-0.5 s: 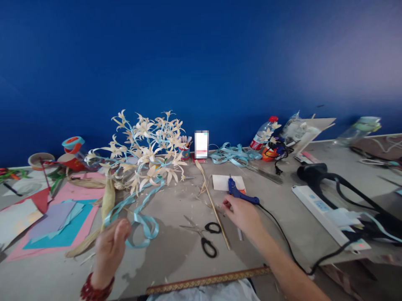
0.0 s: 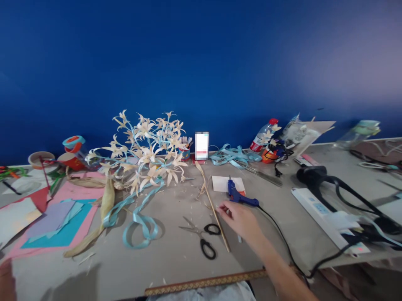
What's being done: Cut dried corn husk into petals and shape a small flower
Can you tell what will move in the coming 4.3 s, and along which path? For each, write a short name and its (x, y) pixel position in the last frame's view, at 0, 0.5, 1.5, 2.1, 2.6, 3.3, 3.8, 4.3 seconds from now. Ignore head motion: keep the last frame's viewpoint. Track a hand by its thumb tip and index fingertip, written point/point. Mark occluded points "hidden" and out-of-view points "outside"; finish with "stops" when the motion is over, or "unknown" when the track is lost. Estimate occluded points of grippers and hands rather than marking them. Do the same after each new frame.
wide dried corn husk piece: (202, 174) (202, 174) (201, 170) (205, 199) (185, 219) (196, 223) stops
right hand: (220, 208)/(222, 212) (214, 205)/(214, 208) (203, 183)/(200, 188) (211, 195)/(212, 194) (210, 216)/(210, 217) (199, 223)/(202, 227) (198, 223)/(202, 228) (202, 219)/(205, 226)

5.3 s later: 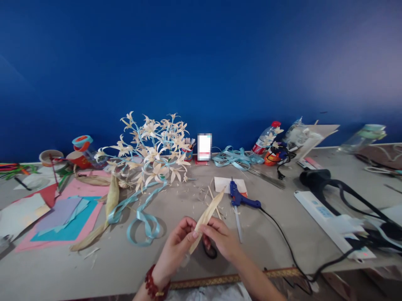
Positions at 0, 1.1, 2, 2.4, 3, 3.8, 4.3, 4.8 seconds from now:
wide dried corn husk piece: (205, 219) (210, 217) (200, 220) (201, 220) (199, 222) (198, 220) (156, 242) (135, 207)
narrow corn husk strip: hidden hidden hidden hidden hidden hidden (237, 210) (217, 219)
left hand: (198, 229)/(198, 232) (201, 239)/(193, 245) (198, 226)/(196, 231) (196, 227)/(195, 232) (198, 229)/(196, 235) (196, 232)/(196, 237) (150, 248)/(149, 256) (138, 219)/(135, 216)
right hand: (200, 225)/(200, 233) (206, 218)/(206, 226) (200, 226)/(200, 231) (200, 227)/(201, 232) (200, 231)/(204, 235) (200, 233)/(202, 236) (241, 204)/(242, 208) (215, 219)/(217, 226)

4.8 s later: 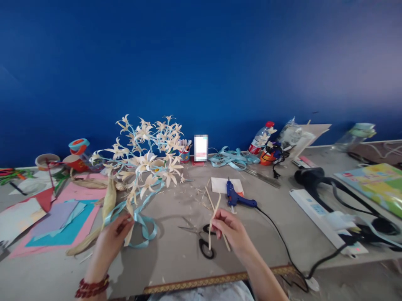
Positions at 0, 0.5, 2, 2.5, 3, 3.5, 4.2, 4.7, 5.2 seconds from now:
wide dried corn husk piece: (131, 209) (72, 233) (127, 213) (127, 213) (127, 213) (127, 213) (127, 213) (118, 213) (173, 229)
narrow corn husk strip: (213, 219) (211, 216) (197, 218) (197, 214) (199, 216) (198, 218) (120, 214) hidden hidden
left hand: (135, 221)/(132, 218) (90, 234)/(88, 229) (187, 231)/(190, 235) (190, 236)/(190, 236) (192, 236)/(191, 241) (191, 237)/(190, 242) (114, 235)/(114, 234) (114, 220)/(115, 218) (171, 247)/(170, 240)
right hand: (211, 219)/(213, 226) (209, 218)/(211, 224) (193, 220)/(194, 227) (194, 219)/(197, 227) (196, 217)/(198, 228) (197, 217)/(195, 226) (197, 222)/(196, 228) (194, 226)/(194, 234) (179, 237)/(179, 237)

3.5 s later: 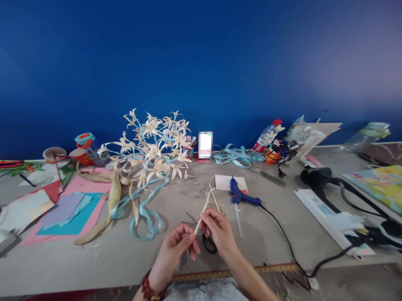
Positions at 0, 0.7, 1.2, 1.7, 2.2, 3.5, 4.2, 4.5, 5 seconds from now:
wide dried corn husk piece: (134, 206) (134, 206) (124, 207) (178, 223) (193, 220) (136, 207) (138, 213) stops
narrow corn husk strip: (202, 214) (125, 208) hidden hidden hidden hidden hidden hidden hidden
narrow corn husk strip: hidden hidden hidden hidden hidden (246, 191) (215, 208) (204, 200) (204, 199)
left hand: (195, 232)/(194, 237) (120, 227)/(120, 227) (120, 213)/(120, 211) (176, 241)/(174, 234) (191, 226)/(191, 230) (134, 218)/(132, 216) (186, 215)/(189, 216) (187, 216)/(189, 220) (191, 215)/(192, 222)
right hand: (201, 212)/(200, 222) (201, 218)/(200, 224) (198, 222)/(198, 229) (183, 231)/(184, 231) (194, 225)/(196, 231) (241, 195)/(240, 200) (222, 204)/(220, 206) (223, 214)/(223, 217) (217, 215)/(217, 217)

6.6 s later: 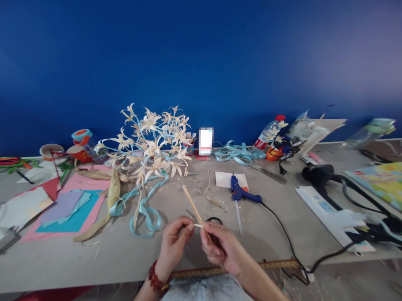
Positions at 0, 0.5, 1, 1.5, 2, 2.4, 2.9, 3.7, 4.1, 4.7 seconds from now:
thin wooden stick: (199, 217) (192, 218) (193, 219) (190, 218) (190, 220) (192, 218) (191, 220) (188, 227) (187, 225) (192, 221)
narrow corn husk strip: (200, 226) (201, 218) (196, 228) (198, 219) (198, 219) (198, 214) (195, 230) (201, 219) stops
left hand: (192, 224)/(194, 230) (192, 225)/(195, 230) (189, 226)/(192, 233) (191, 226)/(195, 232) (190, 230)/(194, 233) (190, 227)/(193, 233) (189, 229)/(192, 235) (192, 236)/(194, 240) (193, 240)/(195, 230) (193, 240)/(194, 233)
right hand: (204, 222)/(206, 240) (197, 226)/(196, 234) (198, 221)/(201, 242) (195, 225)/(197, 237) (196, 226)/(200, 242) (198, 226)/(198, 240) (199, 224)/(202, 242) (198, 232)/(202, 252) (197, 231)/(203, 249) (202, 228)/(206, 248)

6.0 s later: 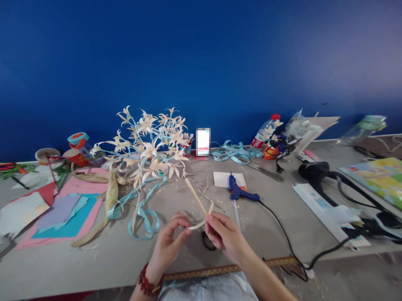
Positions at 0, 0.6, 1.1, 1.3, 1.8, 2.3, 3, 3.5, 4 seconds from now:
thin wooden stick: (202, 208) (186, 222) (195, 219) (205, 216) (211, 200) (206, 202) stops
black-handled scissors: (206, 237) (206, 237) (206, 237) (206, 237) (206, 237) (206, 237) (204, 230) (208, 231) (197, 244)
narrow corn husk strip: (202, 222) (200, 220) (195, 232) (198, 231) (186, 208) (184, 215) (173, 202) (173, 209) (177, 209)
left hand: (191, 229)/(191, 230) (190, 230)/(192, 234) (184, 232)/(183, 237) (181, 230)/(181, 235) (171, 228)/(171, 231) (179, 235)/(179, 234) (176, 213)/(174, 215) (172, 210)/(171, 212) (179, 211)/(177, 214)
right hand: (207, 213)/(208, 232) (193, 229)/(194, 241) (204, 228)/(209, 248) (214, 227)/(222, 249) (218, 211)/(213, 209) (187, 231)/(187, 230) (210, 235)/(211, 225) (210, 235)/(212, 236) (200, 261)/(202, 253)

